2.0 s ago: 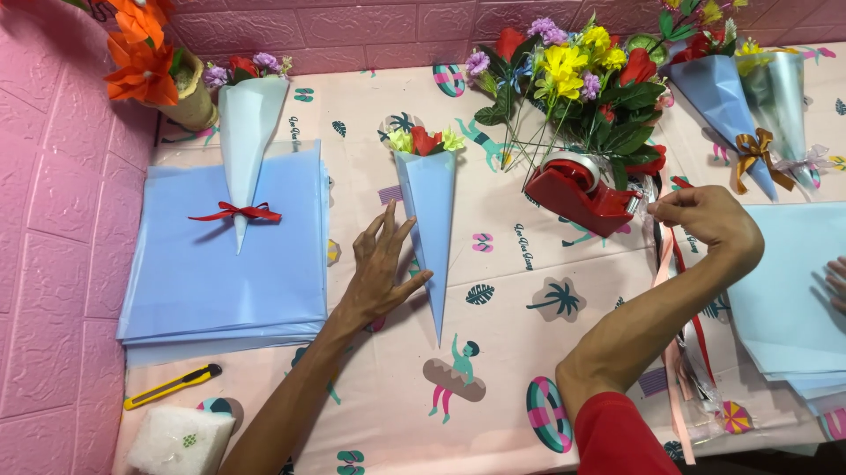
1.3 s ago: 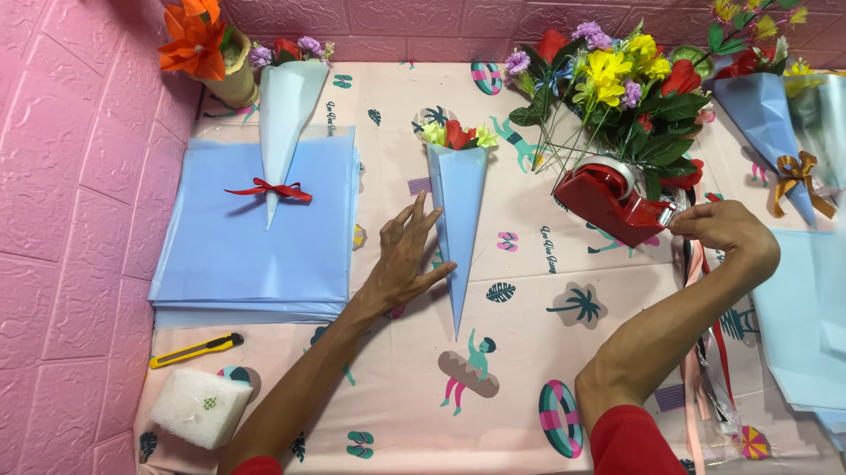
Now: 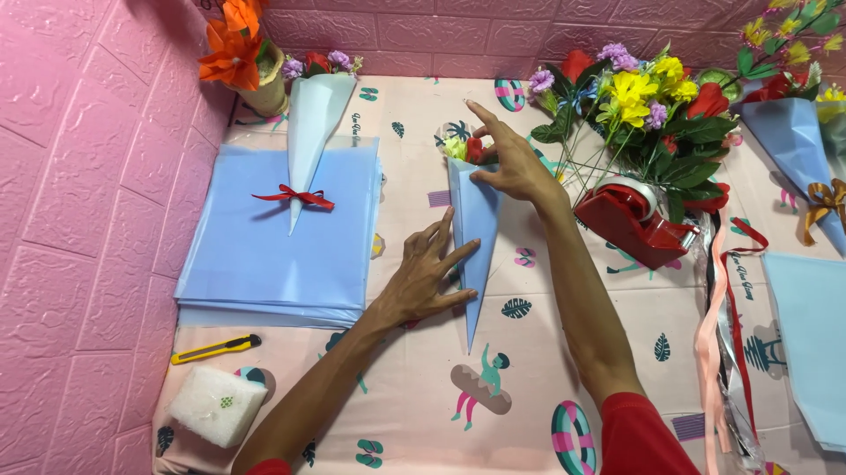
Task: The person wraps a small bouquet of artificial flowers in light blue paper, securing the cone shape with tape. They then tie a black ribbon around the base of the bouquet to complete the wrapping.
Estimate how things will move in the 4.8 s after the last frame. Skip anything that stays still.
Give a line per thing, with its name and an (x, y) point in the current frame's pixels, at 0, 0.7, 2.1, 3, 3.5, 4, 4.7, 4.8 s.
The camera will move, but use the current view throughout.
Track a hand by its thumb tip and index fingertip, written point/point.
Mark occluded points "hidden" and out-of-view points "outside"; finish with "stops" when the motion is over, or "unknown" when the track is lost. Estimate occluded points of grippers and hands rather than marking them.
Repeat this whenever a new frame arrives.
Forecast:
small flower bouquet in light blue paper cone: (475, 220) (478, 227) (479, 245) stops
left hand: (477, 292)/(481, 241) (476, 263)/(461, 199) (457, 191)/(476, 145) (455, 193)/(476, 151) (455, 198)/(474, 162) (455, 199)/(475, 161) stops
right hand: (475, 179)/(467, 102) (478, 180)/(466, 108) (465, 219)/(464, 150) (463, 203)/(469, 174) (453, 203)/(461, 177) (450, 208)/(469, 191) (472, 188)/(477, 198) (471, 187)/(476, 198)

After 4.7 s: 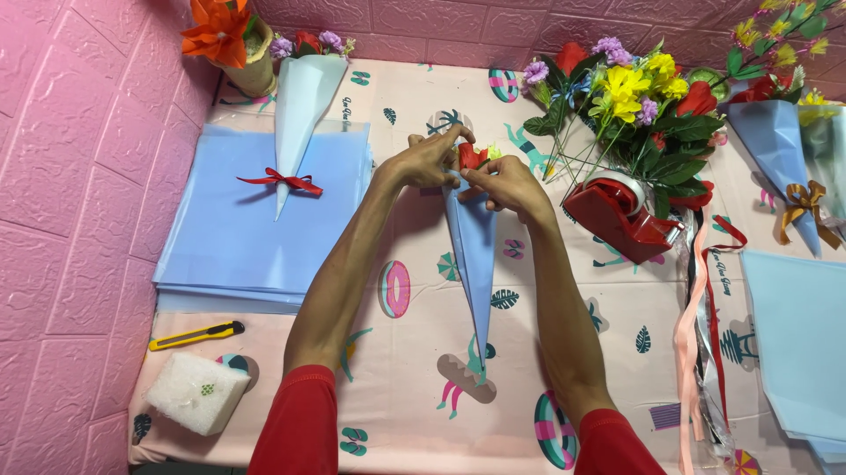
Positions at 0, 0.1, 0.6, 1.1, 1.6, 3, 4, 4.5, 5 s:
small flower bouquet in light blue paper cone: (472, 237) (472, 238) (473, 233) (468, 235) (467, 227) (470, 200) (470, 189) (478, 182) (478, 184)
left hand: (453, 185)/(472, 144) (452, 185)/(471, 144) (450, 183)/(468, 141) (451, 185)/(464, 143) (457, 174)/(453, 135) (473, 334)/(464, 264) (466, 279)/(455, 257) (464, 290)/(472, 265) (459, 296)/(476, 283)
right hand: (465, 176)/(469, 187) (464, 175)/(468, 186) (462, 192)/(465, 185) (460, 194)/(473, 187) (457, 178)/(466, 176) (459, 148)/(459, 149) (468, 132)/(466, 138) (482, 128)/(477, 135) (470, 135)/(473, 141)

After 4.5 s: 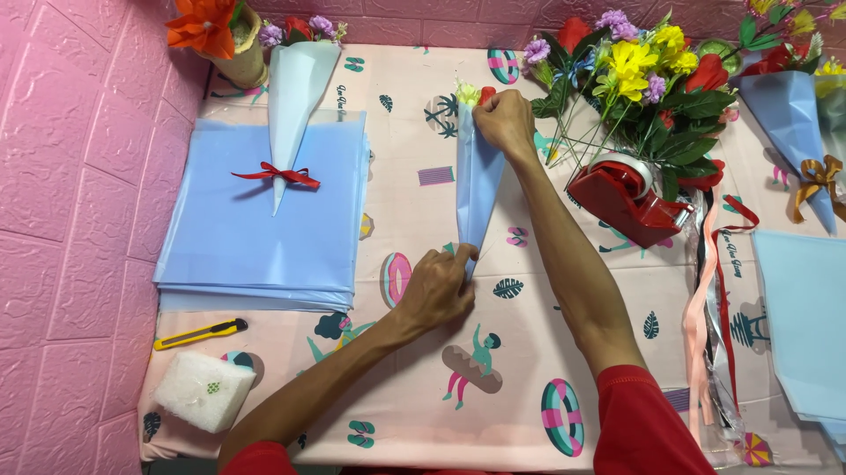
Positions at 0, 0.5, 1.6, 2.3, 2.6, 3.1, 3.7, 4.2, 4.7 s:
left hand: (467, 283)/(475, 258) (462, 290)/(479, 276) (466, 274)/(456, 258) (471, 278)/(465, 275) (474, 286)/(469, 289) (475, 297)/(465, 297) (476, 298)/(464, 298) (471, 283)/(473, 288) (470, 294)/(458, 293)
right hand: (481, 115)/(476, 122) (470, 123)/(472, 128) (479, 108)/(480, 114) (485, 103)/(503, 108) (483, 113)/(486, 117) (467, 123)/(475, 123) (469, 119)/(476, 117) (479, 114)/(487, 116) (477, 114)/(504, 103)

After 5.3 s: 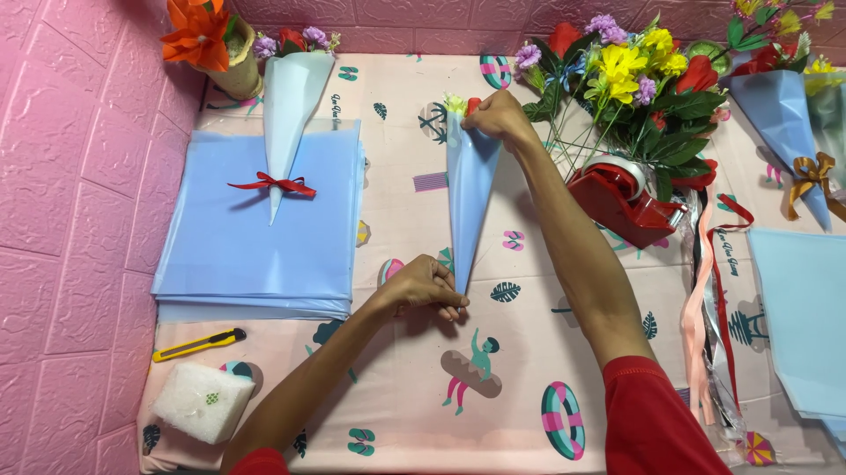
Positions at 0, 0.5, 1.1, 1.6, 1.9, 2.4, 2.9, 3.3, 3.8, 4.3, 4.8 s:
left hand: (470, 304)/(453, 300) (467, 311)/(459, 307) (467, 309)/(459, 305) (469, 308)/(460, 306) (470, 305)/(459, 309) (470, 310)/(460, 307) (471, 303)/(460, 302) (468, 309)/(460, 306) (468, 313)/(460, 309) (466, 306)/(451, 315) (483, 285)/(477, 223)
right hand: (463, 128)/(481, 127) (458, 121)/(469, 127) (457, 127)/(470, 133) (450, 117)/(454, 122) (512, 105)/(506, 107) (471, 125)/(472, 127) (485, 96)/(488, 97) (509, 96)/(507, 86) (481, 139)/(506, 116) (491, 147)/(508, 106) (490, 150)/(494, 110)

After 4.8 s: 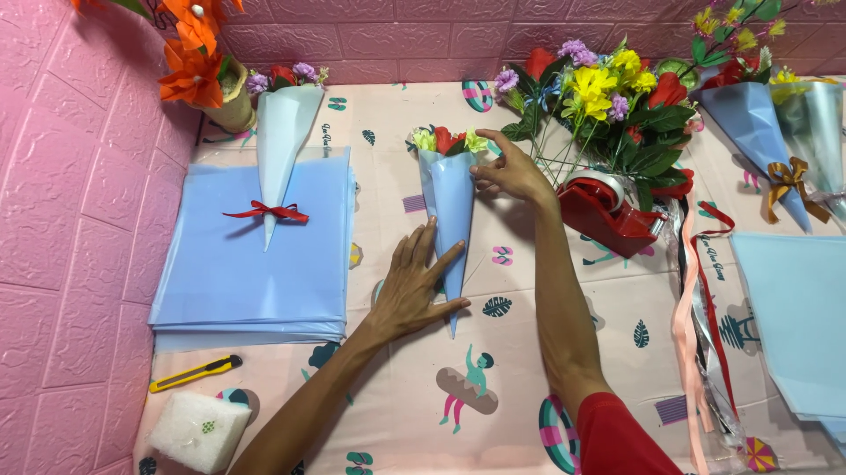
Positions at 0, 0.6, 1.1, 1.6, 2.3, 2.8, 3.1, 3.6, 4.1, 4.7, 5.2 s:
small flower bouquet in light blue paper cone: (448, 208) (447, 227) (451, 228) (453, 233) (453, 227) (452, 230) (453, 230) (450, 217) (451, 202) (452, 201) (451, 193)
left hand: (473, 301)/(464, 241) (464, 283)/(457, 236) (458, 279)/(452, 246) (459, 278)/(451, 237) (466, 289)/(461, 238) (466, 287)/(458, 236) (474, 334)/(477, 254) (486, 331)/(489, 265) (483, 330)/(487, 271) (481, 317)/(486, 280) (472, 296)/(474, 261)
right hand: (474, 172)/(476, 134) (480, 199)/(464, 159) (475, 186)/(458, 154) (474, 195)/(463, 176) (476, 178)/(469, 170) (478, 193)/(469, 166) (482, 193)/(477, 168) (476, 194)/(465, 168) (487, 198)/(477, 173) (537, 190)/(533, 172) (626, 174)/(630, 164)

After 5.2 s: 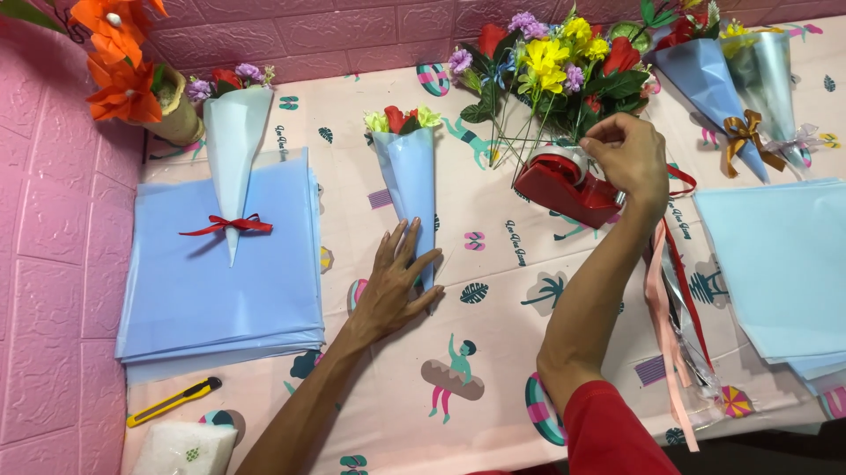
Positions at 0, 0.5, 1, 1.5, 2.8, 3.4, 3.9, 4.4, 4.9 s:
small flower bouquet in light blue paper cone: (411, 185) (412, 185) (410, 186) (410, 185) (401, 186) (394, 182) stops
left hand: (444, 286)/(443, 252) (442, 285)/(440, 253) (430, 273)/(408, 233) (430, 273)/(408, 234) (417, 281)/(399, 270) (403, 273)/(418, 276) (407, 279)/(410, 261) (398, 272)/(394, 261) (399, 263)/(398, 267)
right hand: (584, 146)/(587, 135) (613, 185)/(612, 175) (610, 187)/(615, 188) (626, 207)/(631, 208) (406, 151)/(450, 106) (428, 141)/(428, 133) (408, 225)/(394, 198) (402, 251)/(393, 227) (395, 253)/(400, 231)

